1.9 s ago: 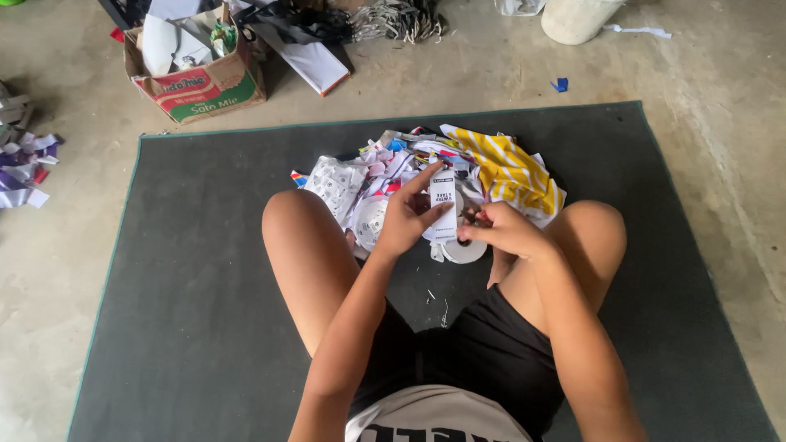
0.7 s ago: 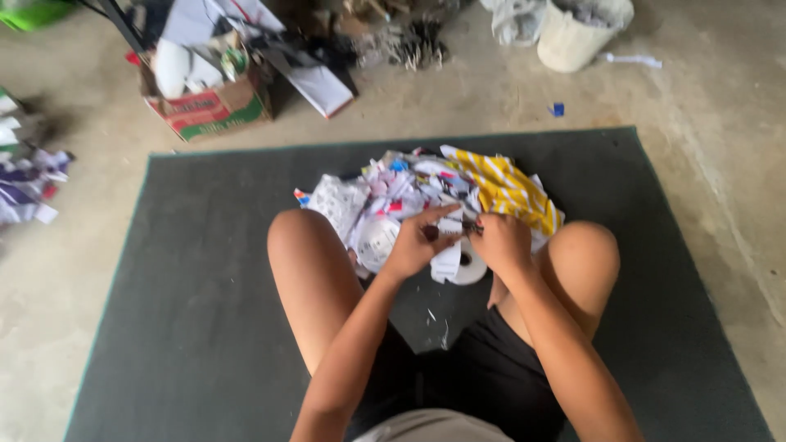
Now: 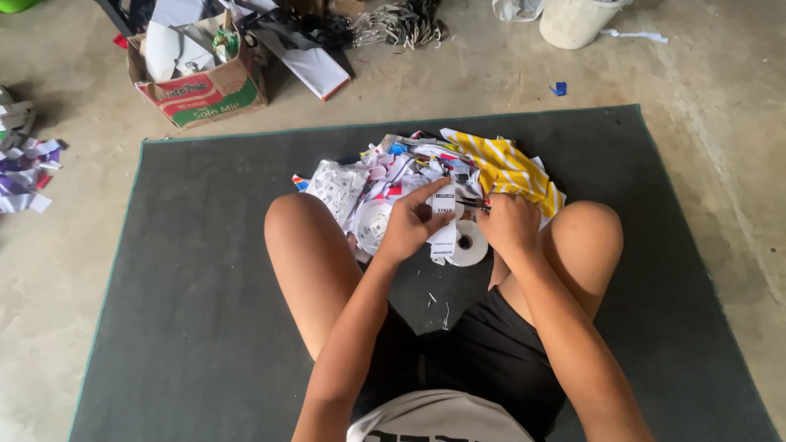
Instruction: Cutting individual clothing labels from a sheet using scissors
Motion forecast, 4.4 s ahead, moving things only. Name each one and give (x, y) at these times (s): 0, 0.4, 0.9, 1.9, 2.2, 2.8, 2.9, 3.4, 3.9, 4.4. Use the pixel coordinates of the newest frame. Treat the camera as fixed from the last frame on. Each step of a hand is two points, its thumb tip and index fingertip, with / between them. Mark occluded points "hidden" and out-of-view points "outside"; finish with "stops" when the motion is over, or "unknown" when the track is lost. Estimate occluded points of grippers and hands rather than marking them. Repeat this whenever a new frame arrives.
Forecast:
left hand: (452, 217)/(450, 181) (438, 224)/(432, 193) (434, 214)/(425, 179) (453, 216)/(444, 181) stops

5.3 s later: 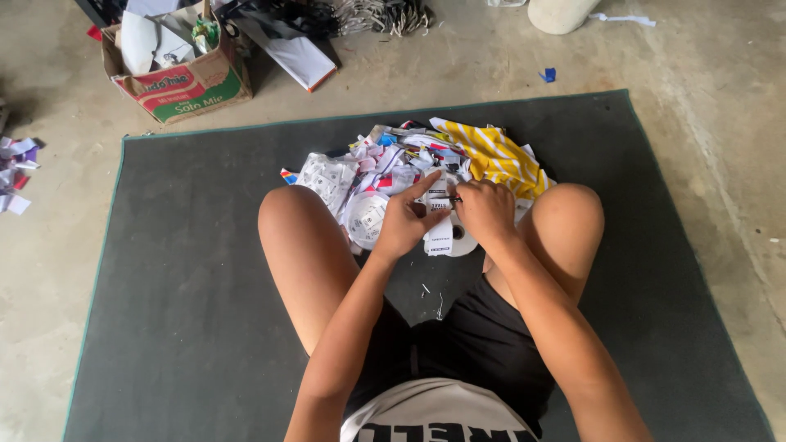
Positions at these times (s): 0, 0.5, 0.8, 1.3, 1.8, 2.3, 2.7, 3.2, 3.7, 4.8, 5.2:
small thread-snip scissors: (453, 199) (449, 199) (453, 191) (474, 173) (500, 164) (500, 168) (495, 167) (493, 170) (484, 189) (477, 160) (456, 184)
white printed label strip: (438, 219) (440, 220) (435, 219) (441, 224) (465, 176) (467, 178) (462, 179) (459, 185) (447, 191) (442, 178) (420, 186)
left hand: (442, 214)/(436, 179) (446, 214)/(440, 176) (441, 208)/(433, 164) (454, 219)/(453, 174) (405, 191)/(406, 175) (345, 209)/(349, 208) (357, 205)/(358, 203) (364, 211)/(362, 204) (361, 204)/(343, 207) (426, 183)/(414, 164) (417, 189)/(411, 157)
right hand: (462, 204)/(464, 198) (459, 202)/(463, 198) (458, 194)/(466, 194) (454, 180)/(454, 189) (475, 168)/(473, 172) (475, 170)/(473, 175) (472, 171)/(469, 177) (468, 175)/(467, 177) (458, 186)/(457, 187) (451, 165)/(450, 170) (433, 194)/(433, 200)

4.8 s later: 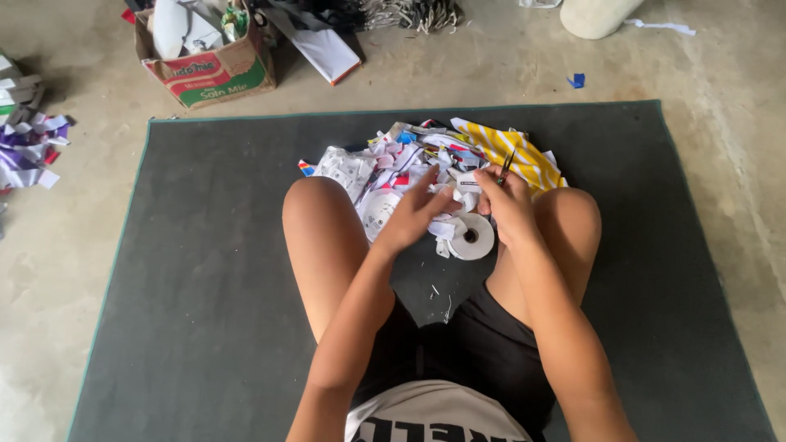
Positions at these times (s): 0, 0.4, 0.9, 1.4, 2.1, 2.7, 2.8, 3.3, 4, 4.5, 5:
small thread-snip scissors: (505, 168) (482, 191) (478, 209) (502, 200) (476, 204) (475, 206) (476, 206) (475, 205) stops
white printed label strip: (467, 184) (444, 191) (440, 204) (446, 212) (456, 227) stops
left hand: (453, 189)/(440, 168) (442, 194)/(438, 161) (444, 203)/(436, 159) (453, 213)/(451, 167) (461, 228)/(466, 180) stops
right hand: (477, 172)/(475, 176) (457, 200)/(457, 206) (454, 227)/(459, 233) (471, 201)/(497, 216) (484, 200)/(495, 211) (486, 203)/(490, 210) stops

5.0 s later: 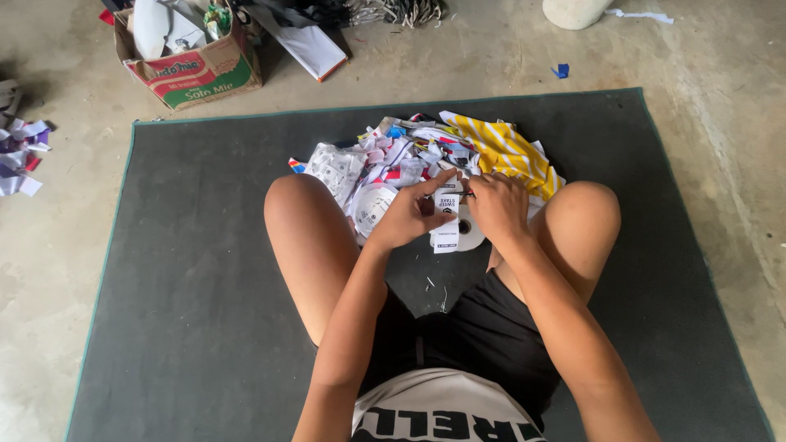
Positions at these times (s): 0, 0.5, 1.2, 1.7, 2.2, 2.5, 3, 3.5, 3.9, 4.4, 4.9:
small thread-snip scissors: (459, 193) (459, 190) (459, 195) (459, 195) (465, 186) (487, 171) (486, 166) (536, 155) (540, 164) (530, 180) (526, 177)
white printed label strip: (446, 216) (445, 214) (448, 217) (448, 217) (442, 213) (451, 219) (450, 218) (485, 167) (486, 179) (474, 188) (469, 189)
left hand: (449, 217)/(453, 173) (447, 217)/(451, 172) (450, 219)/(454, 176) (449, 219)/(454, 175) (446, 213)/(447, 167) (453, 218)/(458, 175) (452, 219)/(458, 178) (407, 179)/(401, 162) (372, 184)/(375, 181) (373, 212)/(372, 207) (357, 179)/(348, 165)
right hand: (474, 194)/(476, 193) (474, 187)/(476, 191) (474, 190)/(479, 198) (471, 197)/(476, 197) (473, 188)/(484, 192) (462, 179)/(472, 191) (457, 183)/(467, 190) (500, 161)/(512, 172) (501, 173)/(512, 183) (493, 194)/(498, 195) (489, 192)/(493, 194)

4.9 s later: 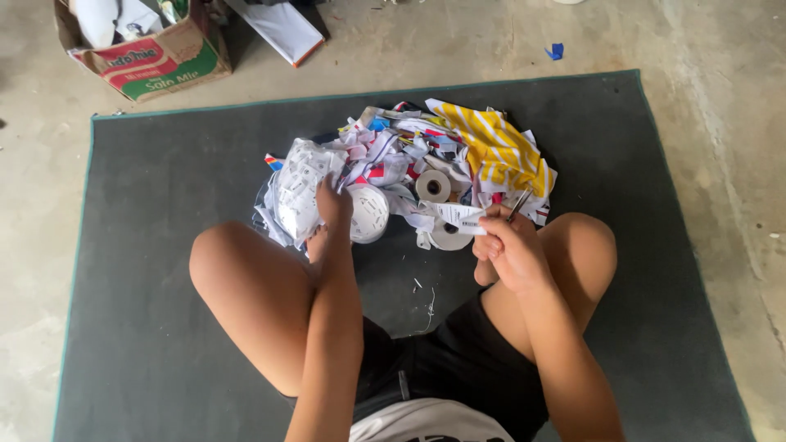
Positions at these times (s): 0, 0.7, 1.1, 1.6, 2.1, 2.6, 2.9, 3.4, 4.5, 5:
small thread-snip scissors: (518, 206) (500, 186) (452, 262) (458, 221) (485, 194) (469, 202) (469, 202) (497, 186) (479, 205) (473, 211)
white printed label strip: (458, 217) (454, 209) (444, 273) (441, 237) (455, 223) (425, 180) (436, 194) (459, 188) (436, 210) (434, 209)
left hand: (340, 189)/(330, 174) (442, 224)/(448, 184) (448, 237)/(427, 247) (415, 215)/(419, 199) (461, 234)/(465, 225) (439, 183)/(430, 194) (451, 193)/(446, 201) (437, 188)/(440, 185) (430, 215)/(437, 208) (439, 217)/(447, 202)
right hand: (479, 221)/(483, 223) (463, 202)/(469, 205) (446, 295)/(447, 290) (453, 242)/(469, 244) (465, 204)/(468, 209) (442, 210)/(443, 188) (446, 200)/(447, 189) (461, 190)/(463, 196) (444, 215)/(452, 188) (443, 207)/(440, 196)

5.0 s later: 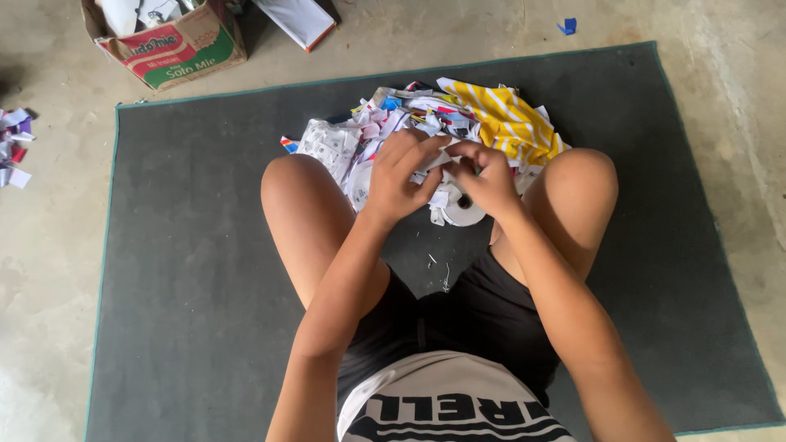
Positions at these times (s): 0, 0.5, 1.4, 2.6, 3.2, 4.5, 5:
small thread-snip scissors: (476, 165) (533, 144) (497, 158) (492, 177) (499, 171) (492, 154) (483, 159)
white printed label strip: (437, 158) (481, 165) (451, 159) (433, 137) (480, 177) (444, 165) (442, 166)
left hand: (441, 158)/(448, 141) (453, 159)/(458, 131) (457, 162)/(457, 147) (385, 122)/(384, 87) (449, 145)/(449, 145) (439, 159)/(447, 142) (448, 161)/(447, 130)
right hand: (447, 163)/(444, 151) (497, 137)/(487, 141) (462, 155)/(460, 146) (460, 178)/(458, 176) (453, 169)/(466, 149) (462, 156)/(460, 145) (452, 170)/(456, 163)

